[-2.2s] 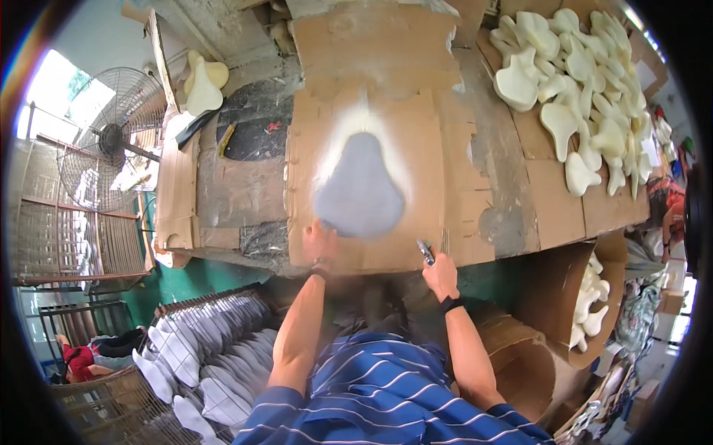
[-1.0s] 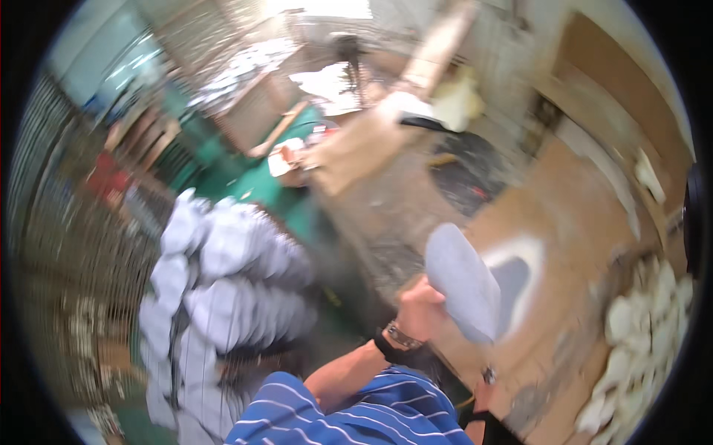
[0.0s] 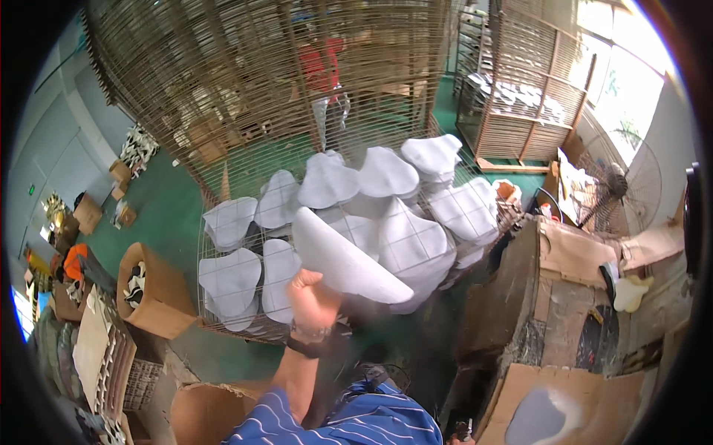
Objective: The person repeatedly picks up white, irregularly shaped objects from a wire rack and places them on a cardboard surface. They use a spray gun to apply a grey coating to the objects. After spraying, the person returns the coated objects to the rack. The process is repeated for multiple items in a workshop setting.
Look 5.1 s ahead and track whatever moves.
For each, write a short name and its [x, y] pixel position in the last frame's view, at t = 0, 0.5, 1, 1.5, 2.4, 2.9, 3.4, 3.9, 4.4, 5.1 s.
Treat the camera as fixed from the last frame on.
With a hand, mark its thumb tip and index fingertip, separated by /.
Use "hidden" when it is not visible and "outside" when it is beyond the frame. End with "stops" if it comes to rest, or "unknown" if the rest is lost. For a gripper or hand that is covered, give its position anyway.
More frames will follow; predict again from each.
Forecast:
metal spray gun: [463, 429] [452, 415] [449, 415] hidden hidden [452, 431] outside outside outside outside
grey saddle cover: [345, 259] [257, 150] [286, 197] [274, 197] [275, 198] [283, 202] [283, 202] [283, 202] hidden hidden
left hand: [316, 275]/[324, 246] [240, 159]/[241, 150] [262, 214]/[267, 212] [255, 210]/[247, 205] [276, 216]/[249, 221] [412, 322]/[412, 314] [375, 360]/[372, 364] [460, 350]/[460, 349] [444, 334]/[442, 335] [453, 337]/[454, 339]
right hand: [456, 436]/[465, 429] [444, 420]/[453, 417] [436, 416]/[449, 411] [440, 391]/[451, 384] [445, 408]/[455, 400] [443, 435]/[458, 423] outside outside outside outside

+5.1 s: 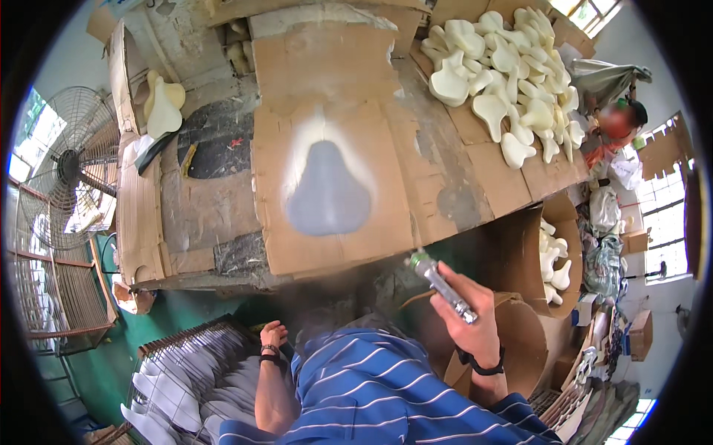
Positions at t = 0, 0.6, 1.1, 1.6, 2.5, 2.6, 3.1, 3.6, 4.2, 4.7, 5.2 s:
metal spray gun: [442, 287] [435, 313] [436, 269] [439, 283] [458, 299] [446, 309] [441, 320] [447, 284] [437, 260] [370, 246] [355, 258]
grey saddle cover: [328, 192] [328, 192] [328, 192] [328, 192] [328, 192] [328, 192] [328, 192] [325, 192] [328, 158] [255, 354] outside
left hand: [277, 328]/[278, 322] [285, 349]/[284, 341] [287, 334]/[285, 328] [282, 334]/[282, 327] [282, 330]/[283, 324] [278, 326]/[280, 320] [285, 258]/[288, 256] [299, 229]/[292, 223] [292, 184]/[292, 174] [261, 372]/[243, 350] outside
right hand: [437, 300]/[442, 267] [435, 329]/[431, 294] [430, 279]/[434, 247] [434, 301]/[438, 265] [452, 315]/[455, 284] [444, 320]/[447, 290] [435, 335]/[446, 302] [445, 298]/[446, 264] [437, 274]/[434, 246] [376, 250]/[372, 246] [368, 262]/[363, 254]

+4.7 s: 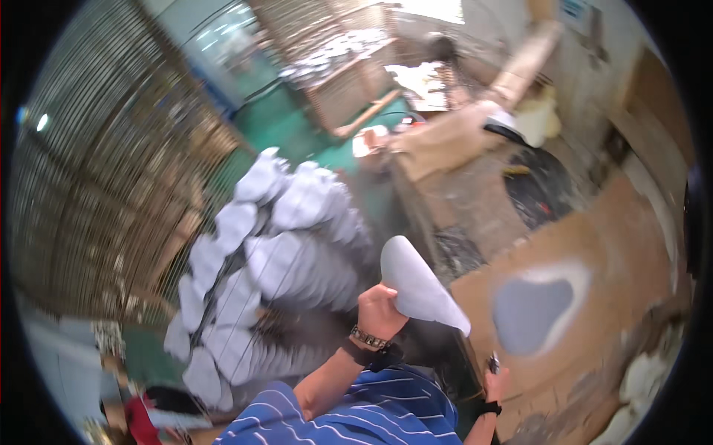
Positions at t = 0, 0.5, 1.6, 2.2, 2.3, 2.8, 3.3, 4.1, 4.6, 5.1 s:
metal spray gun: [494, 364] [481, 354] [437, 330] [422, 330] [420, 329] [416, 330] [417, 341] [432, 369] [462, 386] [476, 415]
grey saddle cover: [421, 287] [197, 282] [179, 333] [138, 336] [137, 336] [171, 346] [176, 337] [165, 316] hidden hidden
left hand: [389, 292]/[408, 274] [216, 311]/[212, 290] [193, 353]/[184, 361] [125, 341]/[118, 345] [122, 341]/[115, 344] [183, 356]/[180, 358] [188, 351]/[174, 359] [308, 275]/[302, 256] [332, 348]/[330, 347] [388, 304]/[391, 302]
right hand: [491, 370]/[493, 366] [479, 366]/[484, 360] [436, 340]/[440, 334] [425, 340]/[429, 334] [424, 339]/[427, 333] [419, 341]/[423, 335] [414, 352]/[416, 344] [425, 379]/[434, 372] [452, 393]/[466, 385] [464, 419]/[485, 414]

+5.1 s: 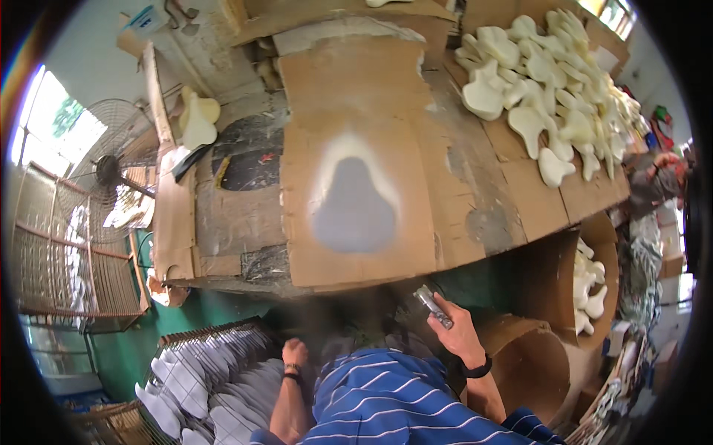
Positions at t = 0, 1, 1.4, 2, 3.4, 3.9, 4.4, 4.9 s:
metal spray gun: [435, 307] [417, 357] [426, 375] [426, 323] [422, 360] [442, 354] [443, 331] [406, 288]
grey saddle cover: [353, 210] [353, 210] [353, 210] [353, 210] [353, 210] [359, 210] [353, 202] [215, 258]
left hand: [303, 342]/[302, 338] [314, 281]/[316, 271] [314, 282]/[315, 272] [314, 282]/[315, 273] [312, 281]/[314, 272] [328, 244]/[319, 237] [333, 216]/[335, 216] [226, 274]/[220, 247]
right hand: [433, 321]/[438, 297] [409, 368]/[423, 338] [418, 385]/[428, 355] [420, 334]/[429, 302] [421, 368]/[431, 339] [434, 362]/[448, 337] [439, 340]/[445, 318] [408, 300]/[398, 281]

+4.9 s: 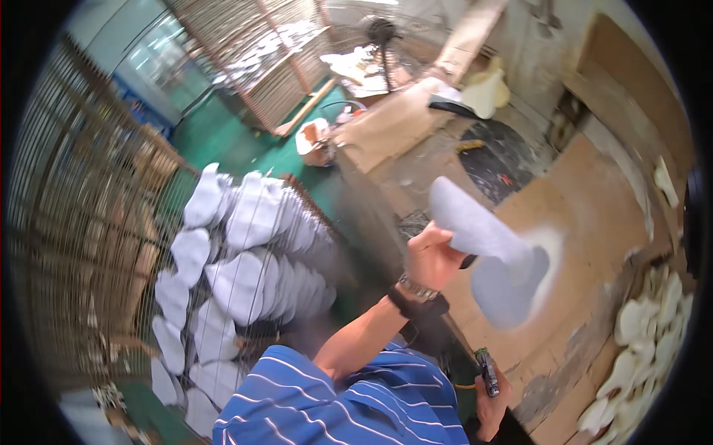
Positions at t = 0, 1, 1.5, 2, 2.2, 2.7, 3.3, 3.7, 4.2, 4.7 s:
metal spray gun: [487, 373] [479, 322] [487, 315] [481, 320] [481, 321] [473, 330] [487, 391] [466, 414] stops
grey saddle cover: [479, 228] [136, 391] [197, 417] [195, 414] [195, 414] [195, 414] hidden hidden hidden hidden
left hand: [445, 233]/[460, 211] [138, 409]/[129, 400] [224, 424]/[214, 440] [217, 416]/[212, 428] [218, 400]/[208, 411] [312, 323]/[304, 307] [335, 318]/[338, 314] [365, 271]/[367, 265] [350, 294]/[353, 289] [368, 285]/[371, 281]
right hand: [478, 380]/[488, 363] [481, 330]/[480, 329] [486, 323]/[487, 327] [471, 322]/[472, 326] [472, 324]/[474, 328] [468, 337]/[471, 339] [477, 393]/[499, 383] [453, 416]/[482, 406] [456, 422]/[487, 409] [450, 426]/[485, 407]

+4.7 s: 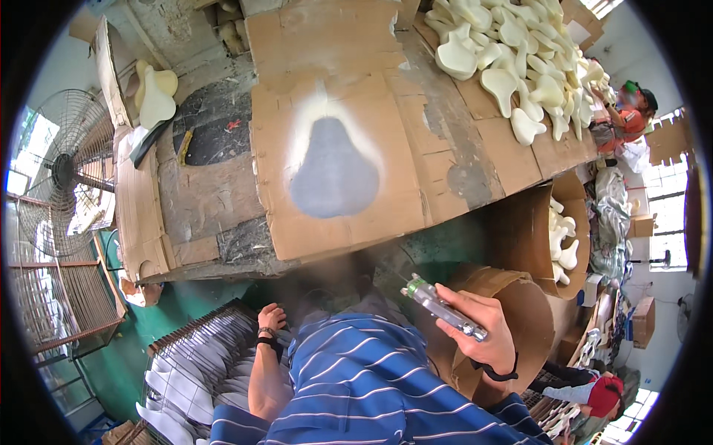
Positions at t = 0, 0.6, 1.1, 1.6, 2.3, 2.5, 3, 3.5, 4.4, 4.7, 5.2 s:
metal spray gun: [443, 308] [457, 265] [471, 290] [440, 298] [458, 299] [467, 292] [471, 296] [471, 284] [402, 236] [374, 235] [331, 251]
grey saddle cover: [333, 172] [333, 172] [333, 172] [333, 172] [333, 172] [333, 172] [333, 172] [335, 171] [251, 225] [179, 412] outside
left hand: [279, 309]/[276, 304] [283, 320]/[280, 315] [282, 307]/[279, 302] [284, 313]/[281, 307] [286, 311]/[284, 304] [285, 310]/[284, 306] [284, 278]/[282, 272] [301, 211]/[293, 204] [243, 275]/[227, 243] [223, 420]/[192, 401] outside
right hand: [444, 326]/[440, 287] [454, 279]/[460, 241] [468, 305]/[472, 271] [441, 314]/[440, 273] [462, 313]/[459, 274] [467, 312]/[466, 271] [471, 309]/[474, 272] [471, 299]/[474, 259] [405, 245]/[397, 231] [381, 241]/[383, 235] [340, 255]/[338, 249]

